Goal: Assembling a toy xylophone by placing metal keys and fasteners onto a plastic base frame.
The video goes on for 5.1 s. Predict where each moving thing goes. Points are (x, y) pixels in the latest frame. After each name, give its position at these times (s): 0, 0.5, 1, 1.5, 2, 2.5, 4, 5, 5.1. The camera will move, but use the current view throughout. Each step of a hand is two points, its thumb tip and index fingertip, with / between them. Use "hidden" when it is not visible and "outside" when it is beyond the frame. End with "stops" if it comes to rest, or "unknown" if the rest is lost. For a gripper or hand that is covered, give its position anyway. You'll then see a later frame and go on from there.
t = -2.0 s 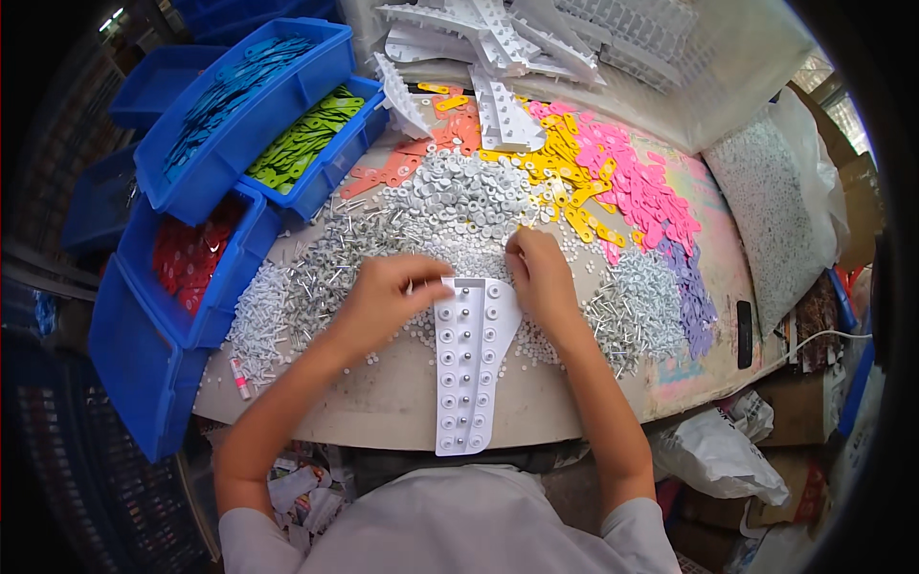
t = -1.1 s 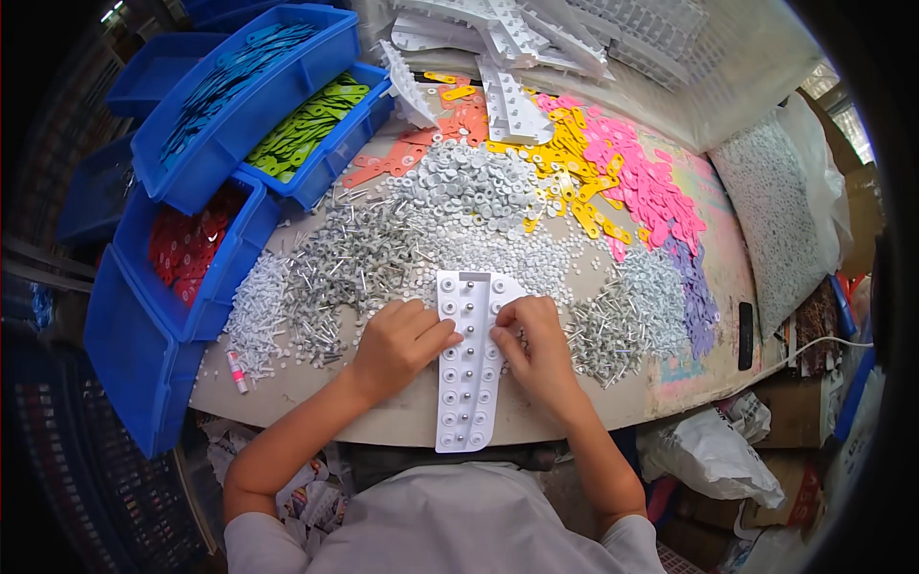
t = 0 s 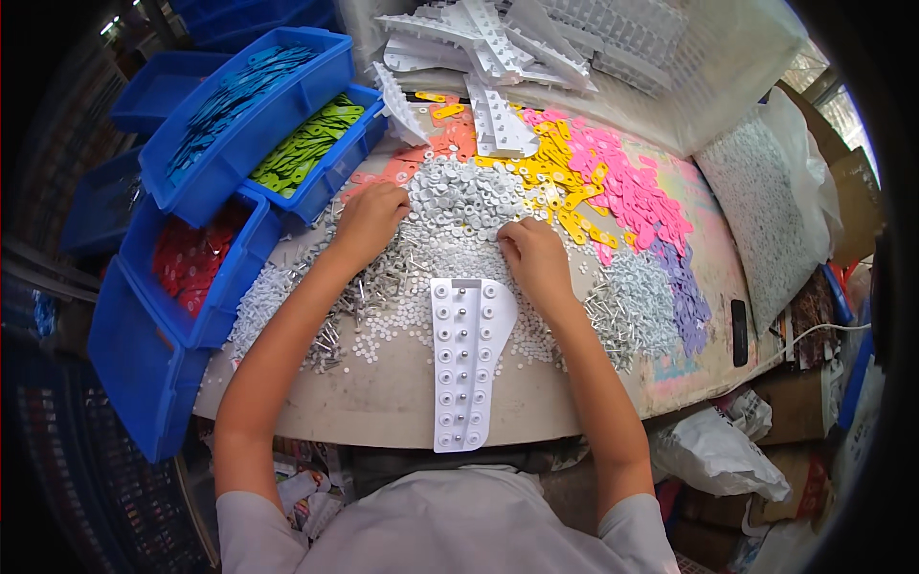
white plastic washer: hidden (421, 281) (450, 355) stops
white plastic washer: hidden (508, 293) (484, 352) stops
left hand: (408, 210)/(402, 201) (414, 281)/(409, 277) (446, 364)/(447, 356) (447, 365)/(441, 357) (398, 200)/(394, 194) (404, 207)/(399, 204) (450, 381)/(449, 373) (416, 218)/(415, 208) (416, 218)/(415, 208)
right hand: (506, 243)/(508, 236) (514, 305)/(516, 298) (492, 356)/(493, 349) (487, 360)/(493, 354) (499, 358)/(505, 354) (528, 251)/(532, 249) (487, 380)/(493, 372) (527, 347)/(525, 341) (536, 336)/(532, 330)

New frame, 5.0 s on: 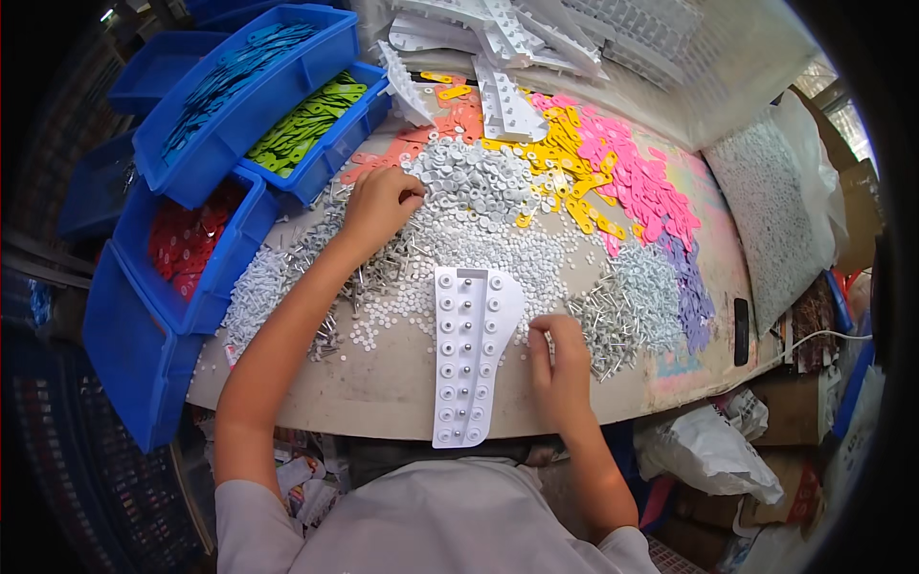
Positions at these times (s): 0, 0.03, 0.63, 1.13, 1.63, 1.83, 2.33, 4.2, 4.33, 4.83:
left hand: (418, 201)/(417, 191) (418, 201)/(417, 192) (420, 205)/(417, 199) (448, 356)/(449, 342) (445, 396)/(443, 391) (443, 395)/(438, 391) (446, 398)/(442, 387) (451, 422)/(452, 413) stops
right hand: (531, 338)/(529, 332) (539, 327)/(536, 321) (495, 227)/(495, 221) (516, 356)/(514, 345) (486, 397)/(487, 390) (483, 398)/(485, 389) (491, 402)/(484, 385) (497, 411)/(495, 404) (489, 417)/(487, 411) (482, 416)/(484, 409)

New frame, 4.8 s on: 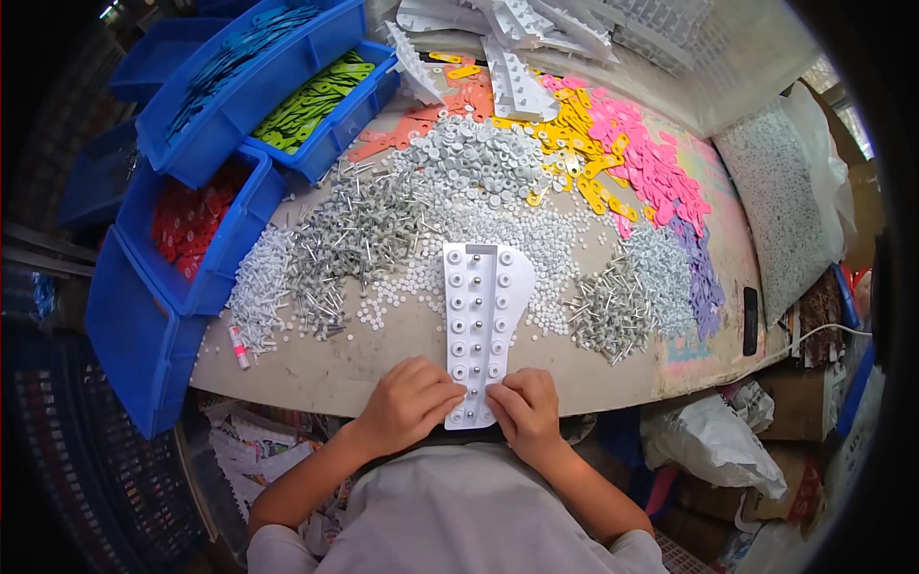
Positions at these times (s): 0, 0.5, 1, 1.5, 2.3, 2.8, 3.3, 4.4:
white plastic washer: hidden hidden hidden (450, 360) (465, 412) (458, 406) (460, 404) hidden
left hand: (457, 400)/(457, 392) (451, 182)/(456, 173) (451, 203)/(447, 193) (432, 363)/(439, 352) (461, 421)/(460, 413) (460, 415)/(455, 403) (459, 412)/(455, 407) (484, 413)/(465, 371)
right hand: (491, 398)/(494, 391) (503, 391)/(508, 388) (542, 239)/(537, 228) (507, 205)/(510, 203) (490, 419)/(493, 413) (488, 411)/(494, 402) (494, 401)/(498, 400) (535, 309)/(530, 290)

